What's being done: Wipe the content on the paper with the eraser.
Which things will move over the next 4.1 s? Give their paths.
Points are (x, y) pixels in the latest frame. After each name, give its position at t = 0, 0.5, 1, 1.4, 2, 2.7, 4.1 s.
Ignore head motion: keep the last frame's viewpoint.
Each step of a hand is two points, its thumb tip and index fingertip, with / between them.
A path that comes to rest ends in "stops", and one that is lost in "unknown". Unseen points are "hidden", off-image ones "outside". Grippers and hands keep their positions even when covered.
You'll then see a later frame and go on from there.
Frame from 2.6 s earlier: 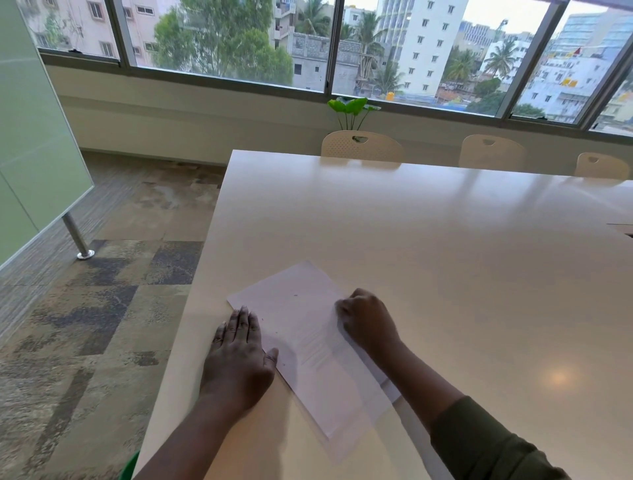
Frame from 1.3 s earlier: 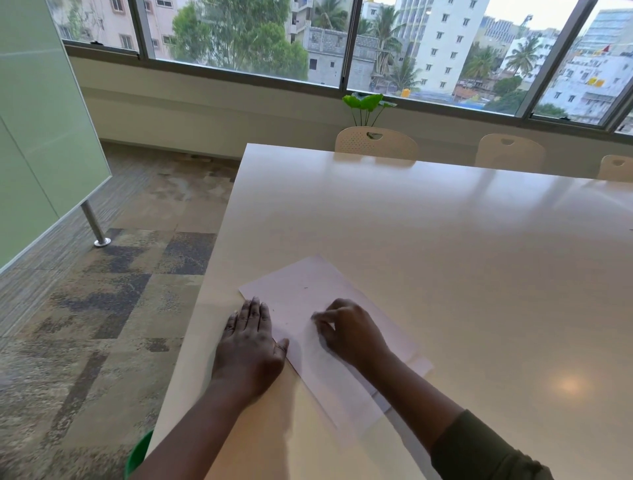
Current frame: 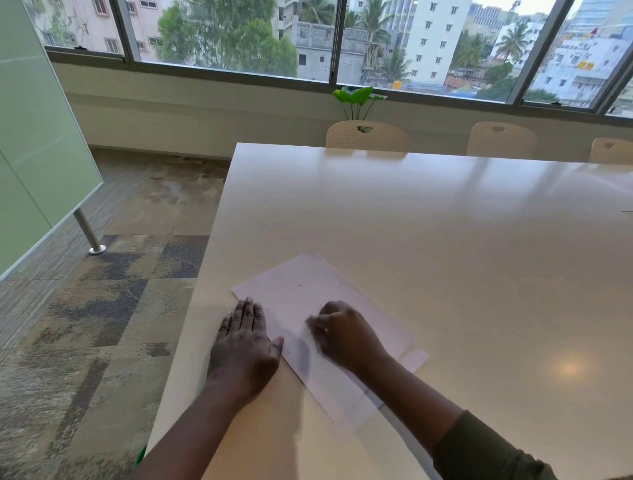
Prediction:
small grey-white eraser: (321, 330) (336, 331) (351, 306) hidden hidden (366, 319) (332, 319)
left hand: (280, 330)/(255, 296) (278, 333)/(255, 297) (279, 333)/(254, 297) (280, 332)/(254, 296) (279, 330)/(255, 296) (287, 341)/(263, 305) (279, 339)/(264, 308)
right hand: (316, 322)/(312, 333) (325, 327)/(317, 329) (348, 306)/(346, 315) (323, 314)/(318, 323) (320, 315)/(314, 323) (356, 315)/(349, 315) (325, 317)/(318, 323)

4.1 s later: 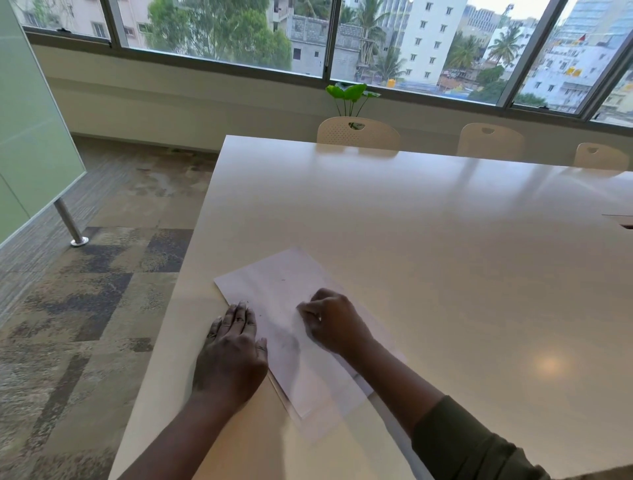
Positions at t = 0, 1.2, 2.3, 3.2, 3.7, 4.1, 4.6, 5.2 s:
small grey-white eraser: (316, 317) (335, 324) (324, 324) (327, 314) (298, 341) (299, 347) (303, 333) (322, 333)
right hand: (309, 315)/(302, 320) (330, 324)/(325, 329) (316, 320)/(307, 319) (324, 313)/(320, 319) (287, 332)/(279, 341) (285, 339)/(276, 347) (295, 324)/(286, 330) (312, 325)/(301, 325)

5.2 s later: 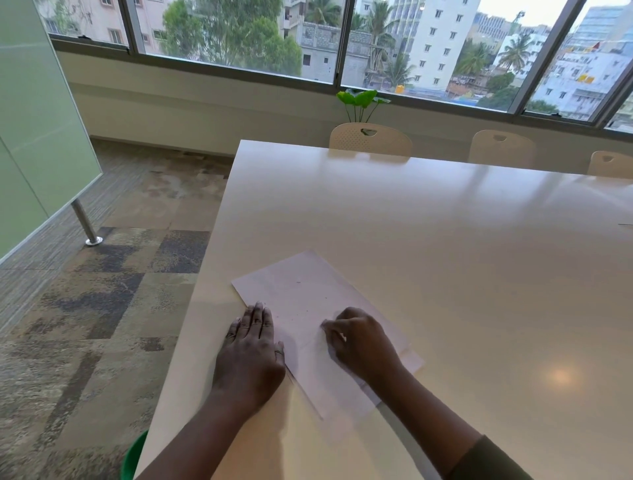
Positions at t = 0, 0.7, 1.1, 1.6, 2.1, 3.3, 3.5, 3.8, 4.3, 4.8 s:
small grey-white eraser: (339, 336) (323, 350) (318, 355) (352, 328) hidden (376, 337) (372, 340) (377, 336) (385, 323) (357, 338)
right hand: (329, 328)/(319, 327) (311, 337)/(305, 349) (304, 343)/(296, 349) (345, 323)/(335, 322) (343, 326)/(339, 332) (365, 333)/(358, 331) (364, 337)/(362, 342) (370, 333)/(370, 341) (379, 322)/(375, 323) (348, 335)/(341, 338)

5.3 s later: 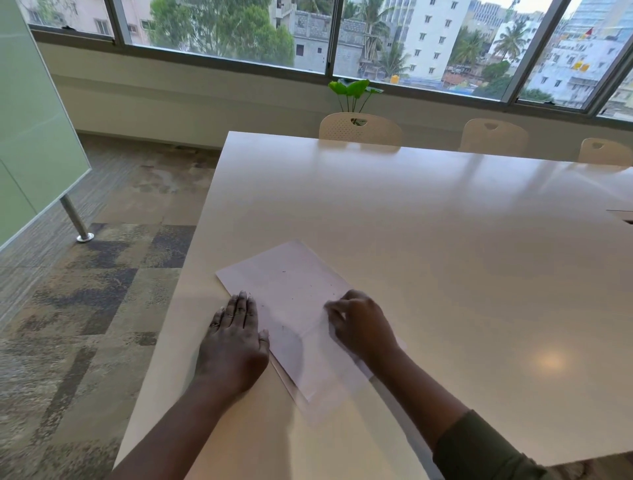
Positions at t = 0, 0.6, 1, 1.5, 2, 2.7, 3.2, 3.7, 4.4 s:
small grey-white eraser: (340, 314) (315, 348) (328, 340) (331, 337) (316, 358) (333, 330) (349, 316) (335, 327) hidden
right hand: (336, 313)/(327, 314) (306, 340)/(299, 351) (320, 334)/(307, 334) (325, 333)/(320, 337) (301, 347)/(296, 357) (327, 326)/(323, 334) (343, 315)/(335, 314) (330, 326)/(327, 333) (314, 318)/(308, 325)

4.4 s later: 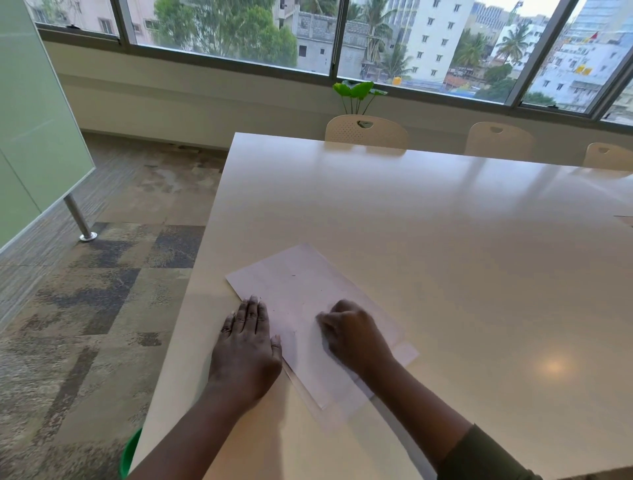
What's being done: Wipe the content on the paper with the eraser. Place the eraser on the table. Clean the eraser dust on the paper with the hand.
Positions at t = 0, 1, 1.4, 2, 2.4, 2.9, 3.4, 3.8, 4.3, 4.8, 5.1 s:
small grey-white eraser: hidden hidden (366, 325) (347, 309) (354, 305) (354, 304) (273, 260) (264, 255) (252, 249) (241, 244) (241, 244)
left hand: (274, 333)/(258, 296) (274, 332)/(258, 295) (274, 335)/(260, 298) (350, 311)/(341, 306) (329, 312)/(343, 289) (350, 311)/(349, 298) (274, 259)/(276, 256) (237, 245)/(245, 240) (232, 247)/(242, 239) (263, 303)/(260, 295) (259, 298)/(257, 294)
right hand: (327, 324)/(321, 331) (361, 328)/(361, 336) (358, 324)/(351, 324) (356, 303)/(345, 311) (363, 297)/(356, 297) (362, 300)/(351, 300) (360, 316)/(354, 302) (353, 352)/(357, 344) (346, 363)/(353, 344) (347, 300)/(354, 295) (346, 302)/(351, 305)

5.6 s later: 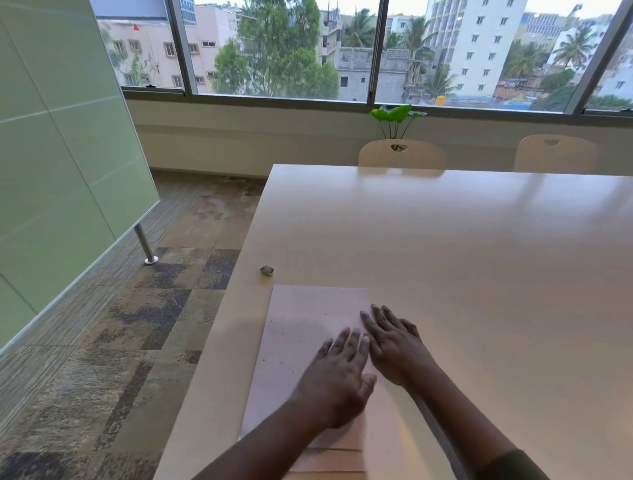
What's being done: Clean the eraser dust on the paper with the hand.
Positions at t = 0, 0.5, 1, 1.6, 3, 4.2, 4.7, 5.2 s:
left hand: (374, 369)/(367, 329) (360, 370)/(349, 331) (332, 357)/(313, 320) (306, 338)/(286, 308) (323, 332)/(306, 301) (296, 354)/(275, 322) (352, 365)/(331, 329) (310, 341)/(293, 313)
right hand: (370, 334)/(363, 309) (370, 334)/(364, 308) (365, 330)/(364, 305) (360, 327)/(362, 304) (361, 327)/(363, 303) (346, 326)/(355, 302) stops

